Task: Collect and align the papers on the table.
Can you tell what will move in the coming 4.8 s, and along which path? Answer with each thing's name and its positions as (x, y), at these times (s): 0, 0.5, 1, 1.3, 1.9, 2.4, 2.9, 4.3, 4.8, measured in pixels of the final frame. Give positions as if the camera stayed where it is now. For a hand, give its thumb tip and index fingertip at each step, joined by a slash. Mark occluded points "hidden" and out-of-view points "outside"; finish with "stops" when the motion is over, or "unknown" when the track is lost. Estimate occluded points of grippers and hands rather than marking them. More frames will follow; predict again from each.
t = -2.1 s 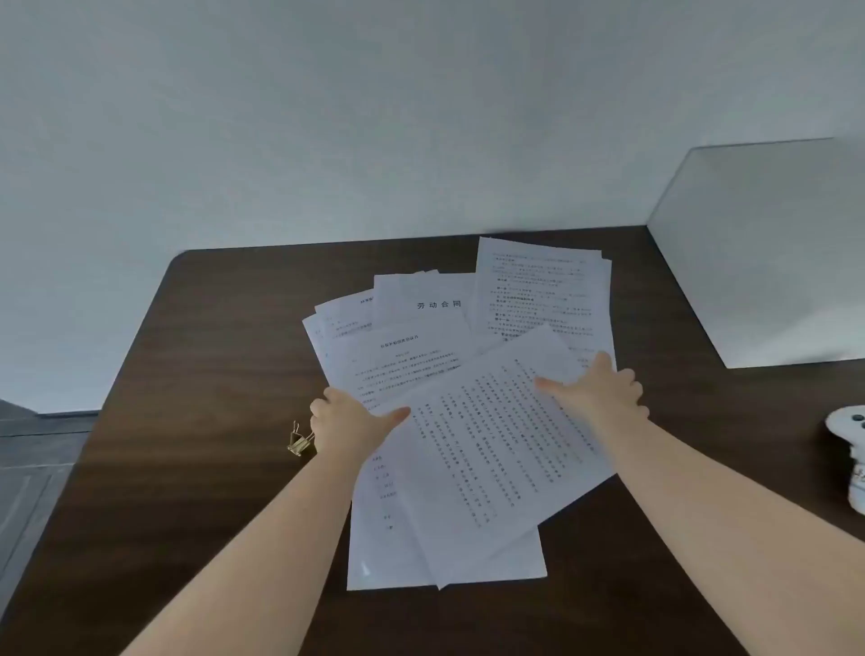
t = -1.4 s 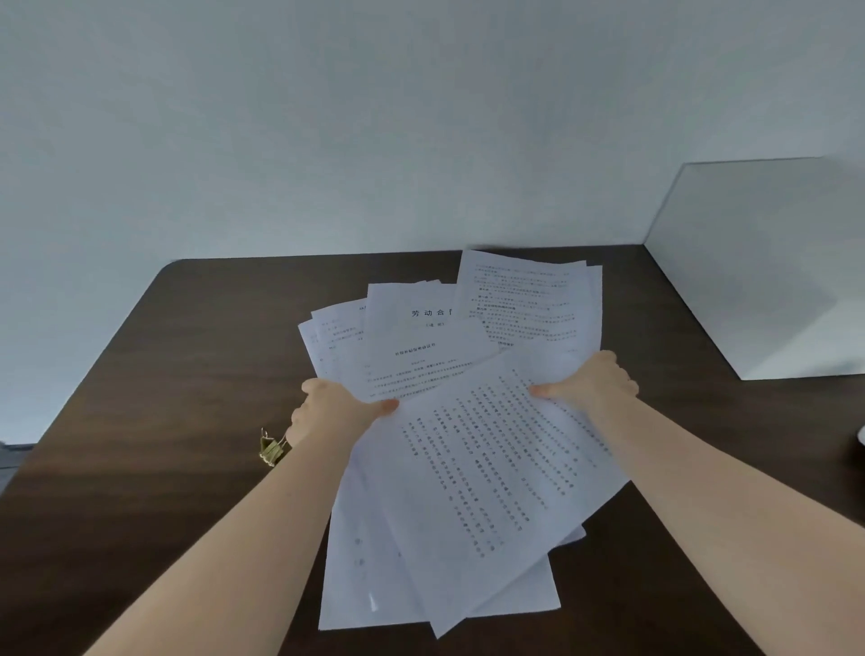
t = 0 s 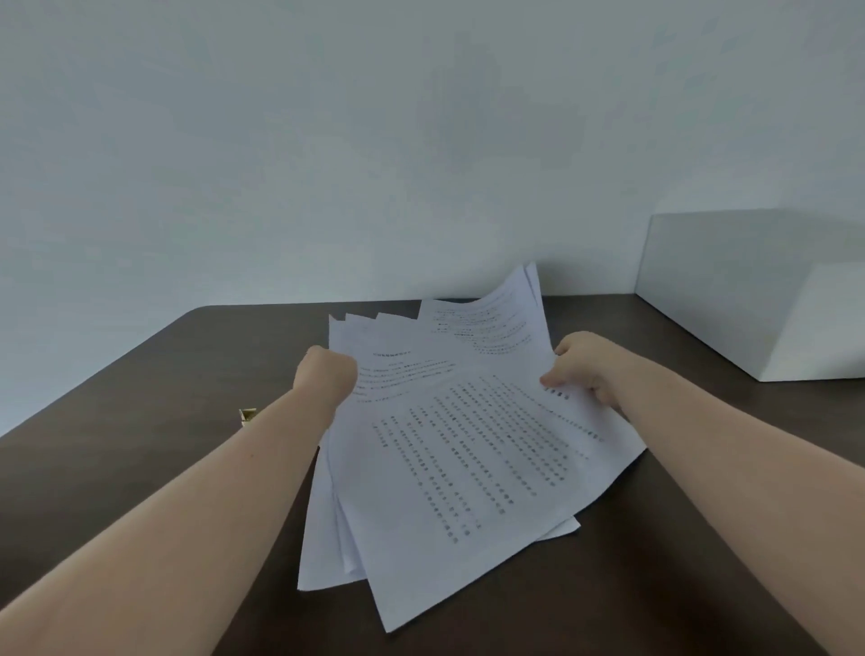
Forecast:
stack of printed white papers: (453, 426) (462, 428) (464, 438) (463, 436) (458, 418) (457, 377) (472, 361) (461, 255) (455, 227)
left hand: (337, 389)/(330, 390) (381, 369)/(377, 379) (385, 380)/(382, 372) (376, 378)/(383, 365) (400, 377)/(400, 351) (387, 344)/(395, 338) (399, 287)/(410, 292) (411, 213)/(413, 215) (397, 208)/(403, 205)
right hand: (544, 386)/(548, 376) (547, 385)/(536, 372) (529, 381)/(536, 343) (556, 402)/(548, 380) (490, 312)/(513, 281) (511, 305)/(526, 320) (528, 295)/(514, 293) (502, 219)/(505, 203) (501, 281)/(508, 258)

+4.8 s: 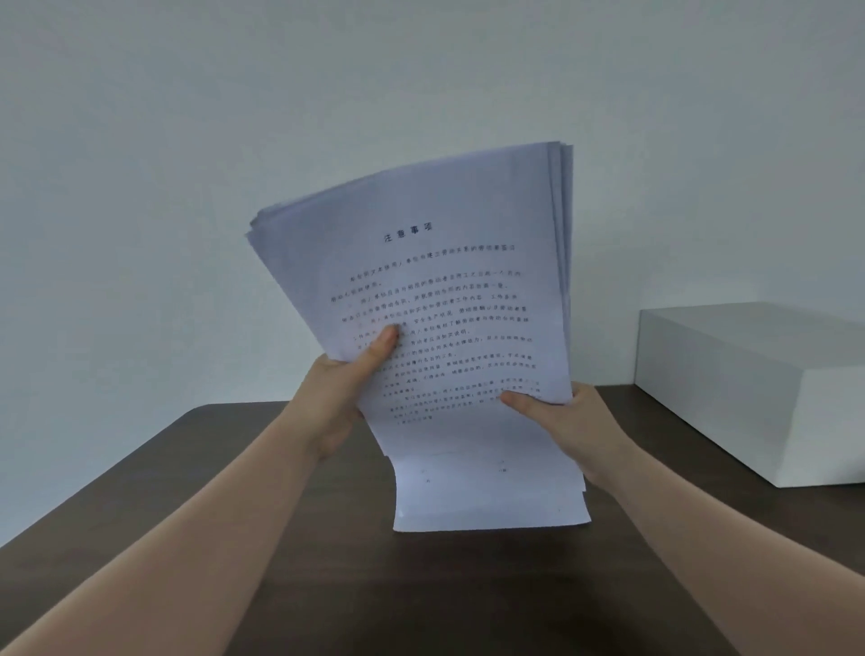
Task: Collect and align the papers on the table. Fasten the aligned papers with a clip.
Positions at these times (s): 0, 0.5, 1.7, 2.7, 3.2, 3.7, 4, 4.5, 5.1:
stack of printed white papers: (453, 345) (457, 313) (457, 376) (457, 389) (456, 385) (452, 397) (447, 401) (459, 409) (462, 407)
left hand: (397, 334)/(403, 325) (394, 315)/(397, 327) (426, 370)/(420, 365) (398, 350)/(407, 358) (381, 309)/(399, 334) (378, 312)/(393, 333) (375, 318)/(391, 341) (386, 317)/(400, 349) (370, 278)/(405, 292)
right hand: (500, 394)/(505, 370) (507, 346)/(503, 323) (488, 370)/(486, 338) (505, 356)/(494, 335) (497, 361)/(487, 344) (495, 365)/(481, 346) (501, 239)/(546, 189) (354, 249)/(335, 247) (350, 248)/(358, 268)

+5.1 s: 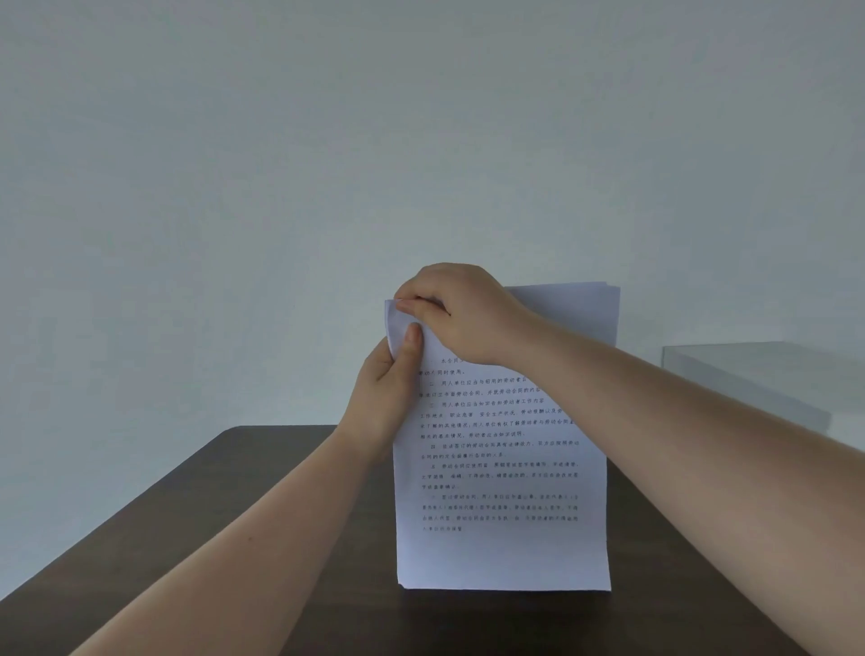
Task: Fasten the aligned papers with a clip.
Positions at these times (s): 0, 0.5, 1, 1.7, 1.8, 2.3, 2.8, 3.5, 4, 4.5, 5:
stack of printed white papers: (500, 440) (495, 444) (497, 451) (498, 451) (498, 452) (502, 451) (501, 453) (498, 464) (504, 466) (477, 469) (484, 471)
gold binder clip: hidden (284, 572) (275, 581) (367, 391) (369, 370) (379, 335) (396, 324) (411, 328) (416, 329) (416, 326) (405, 324)
left hand: (418, 318)/(448, 331) (317, 501)/(281, 526) (279, 555)/(292, 555) (359, 374)/(363, 383) (360, 358)/(353, 357) (366, 333)/(376, 330) (381, 324)/(389, 318) (400, 326)/(403, 318) (408, 327)/(412, 318) (403, 325)/(413, 309) (386, 324)/(388, 356)
right hand: (402, 291)/(406, 308) (422, 293)/(444, 315) (424, 296)/(451, 321) (429, 292)/(460, 314) (429, 292)/(462, 313) (433, 287)/(456, 313) (431, 285)/(448, 306) (421, 298)/(419, 304) (421, 299)/(416, 307) (412, 320)/(424, 316) (407, 320)/(416, 309)

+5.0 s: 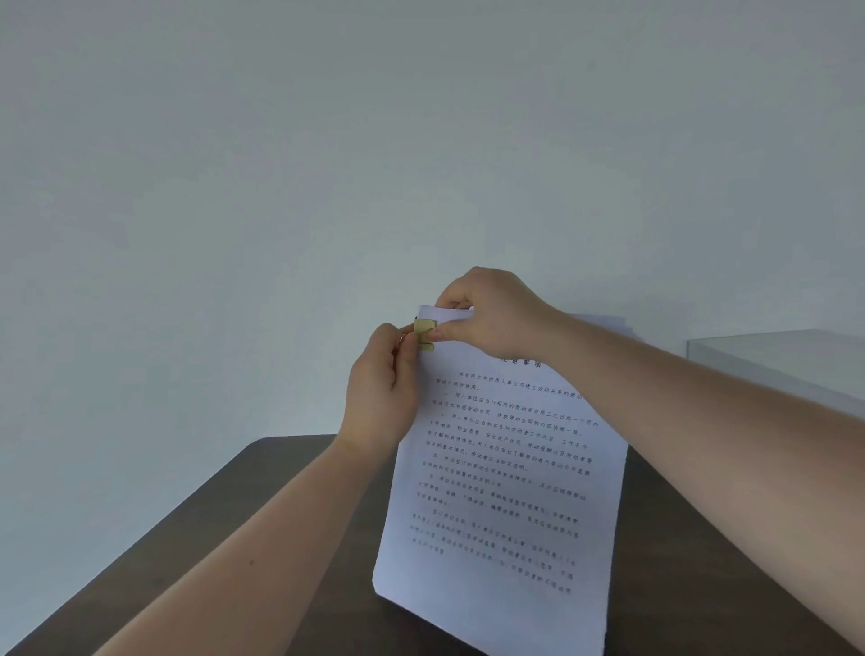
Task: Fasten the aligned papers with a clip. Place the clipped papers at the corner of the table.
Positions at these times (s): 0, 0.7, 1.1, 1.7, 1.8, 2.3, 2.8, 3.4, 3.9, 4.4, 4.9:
stack of printed white papers: (511, 476) (507, 477) (501, 481) (497, 476) (486, 480) (491, 476) (494, 474) (482, 453) (498, 435) (538, 423) (632, 467)
gold binder clip: (424, 333) (423, 340) (415, 342) (409, 344) (406, 345) (404, 348) (406, 345) (381, 338) (388, 331) (445, 323) (553, 394)
left hand: (405, 334)/(409, 366) (413, 331)/(417, 324) (403, 330)/(410, 340) (426, 337)/(431, 353) (426, 337)/(421, 371) (401, 334)/(422, 347) (402, 333)/(422, 342) (377, 326)/(392, 335) (422, 352)/(426, 360) (493, 410)/(492, 424) (571, 449)/(571, 460)
right hand: (426, 329)/(433, 318) (421, 333)/(423, 323) (415, 333)/(421, 320) (418, 324)/(436, 325) (425, 308)/(444, 328) (422, 345)/(430, 330) (424, 339)/(438, 331) (529, 368)/(525, 359) (543, 384)/(537, 373) (599, 449)/(594, 451) (716, 453)/(711, 460)

